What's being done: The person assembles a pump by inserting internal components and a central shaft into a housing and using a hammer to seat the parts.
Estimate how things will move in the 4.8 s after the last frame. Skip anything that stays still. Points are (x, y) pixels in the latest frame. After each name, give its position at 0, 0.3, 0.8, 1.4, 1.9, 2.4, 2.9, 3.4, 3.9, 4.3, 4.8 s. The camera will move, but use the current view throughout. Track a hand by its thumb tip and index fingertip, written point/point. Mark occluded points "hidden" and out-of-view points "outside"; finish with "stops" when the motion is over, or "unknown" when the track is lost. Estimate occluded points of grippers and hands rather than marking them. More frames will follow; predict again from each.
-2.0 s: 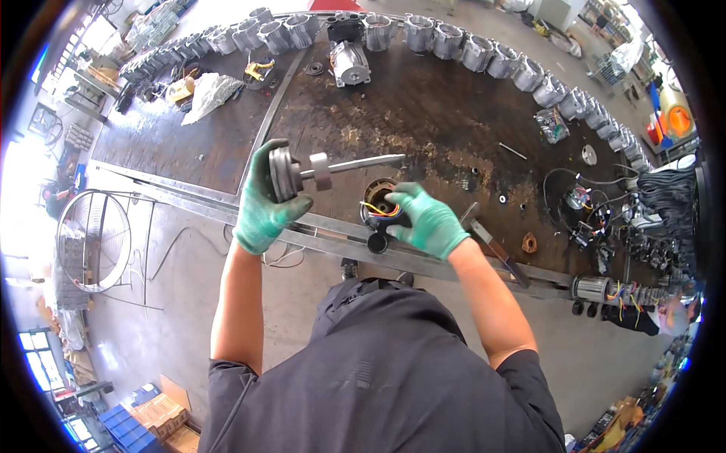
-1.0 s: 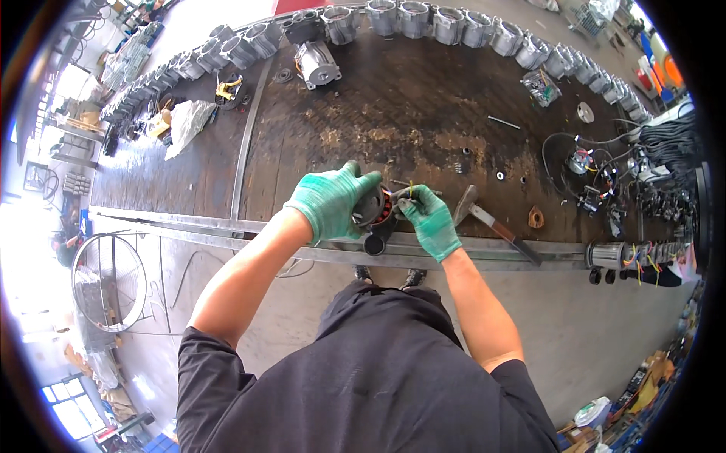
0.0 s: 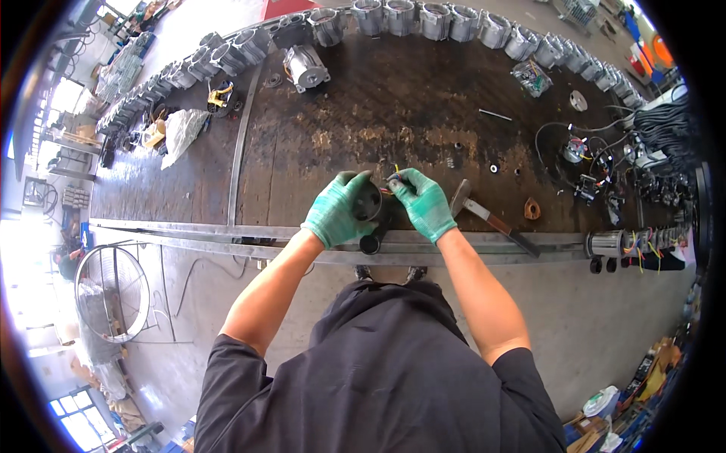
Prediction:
rotor shaft with round end cap: (365, 202) (363, 204) (362, 214) (352, 218) (344, 218) (336, 220) (327, 220) (298, 238) (292, 237) stops
steel pump housing with black base and wires: (378, 213) (378, 215) (366, 223) (354, 225) (349, 223) (347, 223) (363, 219) (338, 229) (331, 238) (321, 233) (328, 233)
hammer with brown and black handle: (491, 219) (491, 219) (491, 219) (491, 219) (491, 219) (491, 219) (491, 219) (491, 221) (439, 253) (424, 245) (396, 247)
left hand: (372, 223)/(368, 172) (365, 227)/(370, 178) (358, 234)/(357, 189) (350, 240)/(350, 201) (341, 238)/(344, 204) (333, 243)/(339, 200) (338, 239)/(332, 196) (312, 255)/(302, 219) (298, 255)/(305, 216) (295, 253)/(300, 213) (303, 253)/(307, 214)
right hand: (392, 182)/(393, 178) (387, 192)/(386, 183) (355, 240)/(374, 198) (336, 233)/(351, 200) (335, 241)/(350, 199) (341, 243)/(349, 205) (389, 236)/(399, 200) (478, 223)/(481, 201) (433, 240)/(439, 230) (406, 243)/(400, 245) (394, 243)/(389, 248)

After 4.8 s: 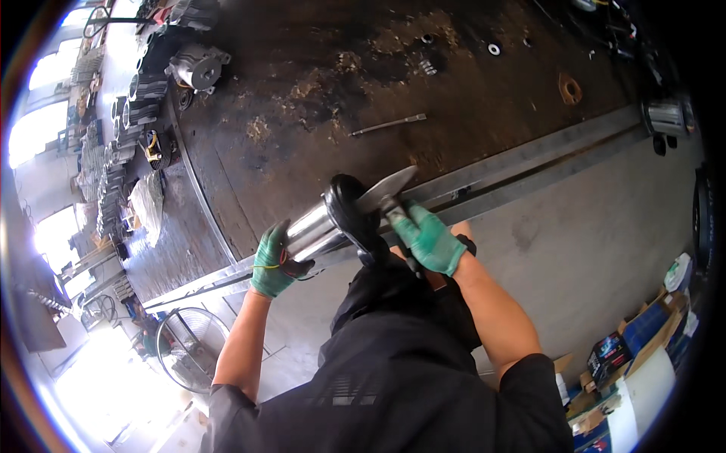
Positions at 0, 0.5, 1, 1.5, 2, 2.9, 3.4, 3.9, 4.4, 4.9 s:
rotor shaft with round end cap: (288, 249) (290, 250) (294, 245) (315, 203) (341, 190) (340, 194) (286, 255) (281, 227) (317, 228) (324, 221)
steel pump housing with black base and wires: (326, 226) (333, 225) (336, 218) (362, 184) (376, 197) (379, 200) (364, 213) (349, 217) (353, 222) (352, 225)
hammer with brown and black handle: (403, 226) (400, 225) (514, 141) (526, 165) stops
left hand: (311, 260)/(290, 221) (312, 259)/(291, 220) (314, 258)/(293, 217) (322, 234)/(290, 180) (359, 211)/(317, 154) (365, 209)/(309, 167) (322, 260)/(245, 205) (317, 245)/(254, 174) (341, 248)/(305, 160) (346, 241)/(317, 157)
right hand: (403, 210)/(403, 213) (396, 213)/(397, 208) (484, 146)/(496, 122) (406, 200)/(406, 147) (364, 188)/(330, 174) (349, 150)/(345, 143) (362, 174)/(364, 175) (333, 183)/(330, 180) (333, 190)/(322, 180) (338, 191)/(323, 168)

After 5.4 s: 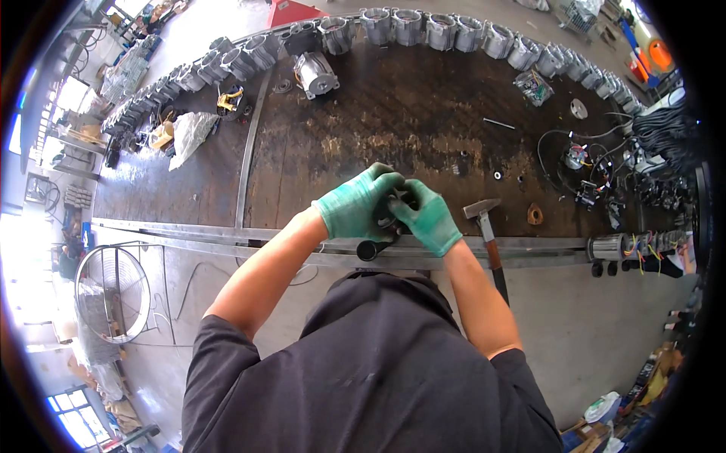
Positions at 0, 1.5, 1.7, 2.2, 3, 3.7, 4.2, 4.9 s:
rotor shaft with round end cap: (386, 208) (386, 214) (384, 207) (382, 209) (383, 207) (389, 199) (393, 201) (395, 197)
left hand: (388, 233)/(406, 177) (373, 194)/(381, 186) (374, 185)/(379, 177) (375, 178)/(374, 169) (372, 180)/(370, 175) (382, 173)/(379, 166) (385, 175)/(384, 166) (389, 170)/(396, 161)
right hand: (396, 199)/(397, 187) (403, 200)/(402, 193) (405, 194)/(405, 183) (402, 188)/(397, 176) (399, 206)/(403, 196) (407, 201)/(410, 191) (409, 202)/(412, 191) (414, 200)/(414, 190)

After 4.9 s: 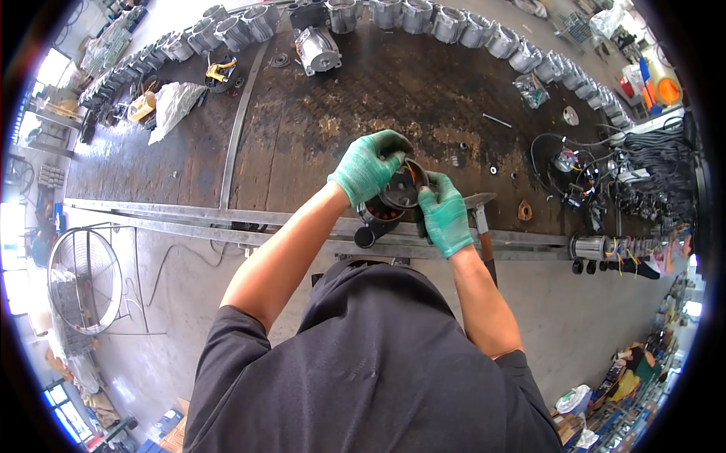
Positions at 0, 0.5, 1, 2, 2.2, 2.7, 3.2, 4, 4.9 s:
rotor shaft with round end cap: (403, 183) (402, 187) (402, 188) (392, 195) (389, 200) (388, 198) (390, 204) (389, 236) (392, 236)
steel pump housing with black base and wires: (382, 210) (382, 210) (382, 210) (382, 210) (382, 210) (381, 212) (386, 219) (390, 244) (390, 243)
hammer with brown and black handle: (485, 236) (485, 236) (485, 236) (485, 236) (485, 236) (485, 236) (483, 235) (446, 241) (440, 250)
left hand: (401, 156)/(408, 147) (397, 160)/(404, 150) (397, 161)/(404, 153) (391, 186)/(400, 173) (387, 190)/(395, 180) (384, 178)/(386, 174) (371, 179)/(373, 178) (367, 207)/(370, 208) (371, 206)/(372, 206)
right hand: (423, 188)/(421, 178) (421, 190)/(420, 178) (421, 192)/(419, 180) (412, 194)/(409, 179) (408, 196)/(406, 178) (417, 205)/(419, 188) (477, 243)/(491, 231) (447, 264)/(451, 244) (444, 265)/(450, 243)

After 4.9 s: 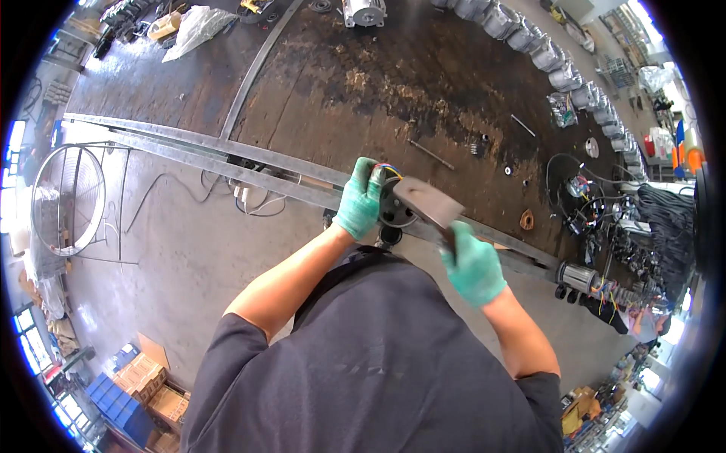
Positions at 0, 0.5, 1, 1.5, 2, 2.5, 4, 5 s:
rotor shaft with round end cap: (396, 204) (393, 203) (398, 208) (397, 211) (398, 208) (393, 208) (311, 131) hidden
steel pump housing with black base and wires: (392, 212) (387, 210) (382, 212) (384, 212) (386, 210) (391, 207) (357, 155) (404, 148)
hammer with brown and black handle: (446, 230) (434, 232) (461, 239) (452, 246) (433, 235) (480, 231) (490, 226) (490, 226)
left hand: (383, 168)/(382, 168) (387, 169)/(389, 171) (387, 171)/(387, 173) (384, 175)/(384, 177) (383, 173)/(384, 176) (335, 180)/(333, 160) (323, 150)/(323, 112) (370, 166)/(373, 141)
right hand: (442, 248)/(455, 227) (437, 248)/(450, 232) (443, 249)/(456, 228) (438, 255)/(450, 238) (432, 253)/(447, 239) (482, 242)/(487, 233) (397, 182)/(379, 188) (385, 210)/(407, 169)

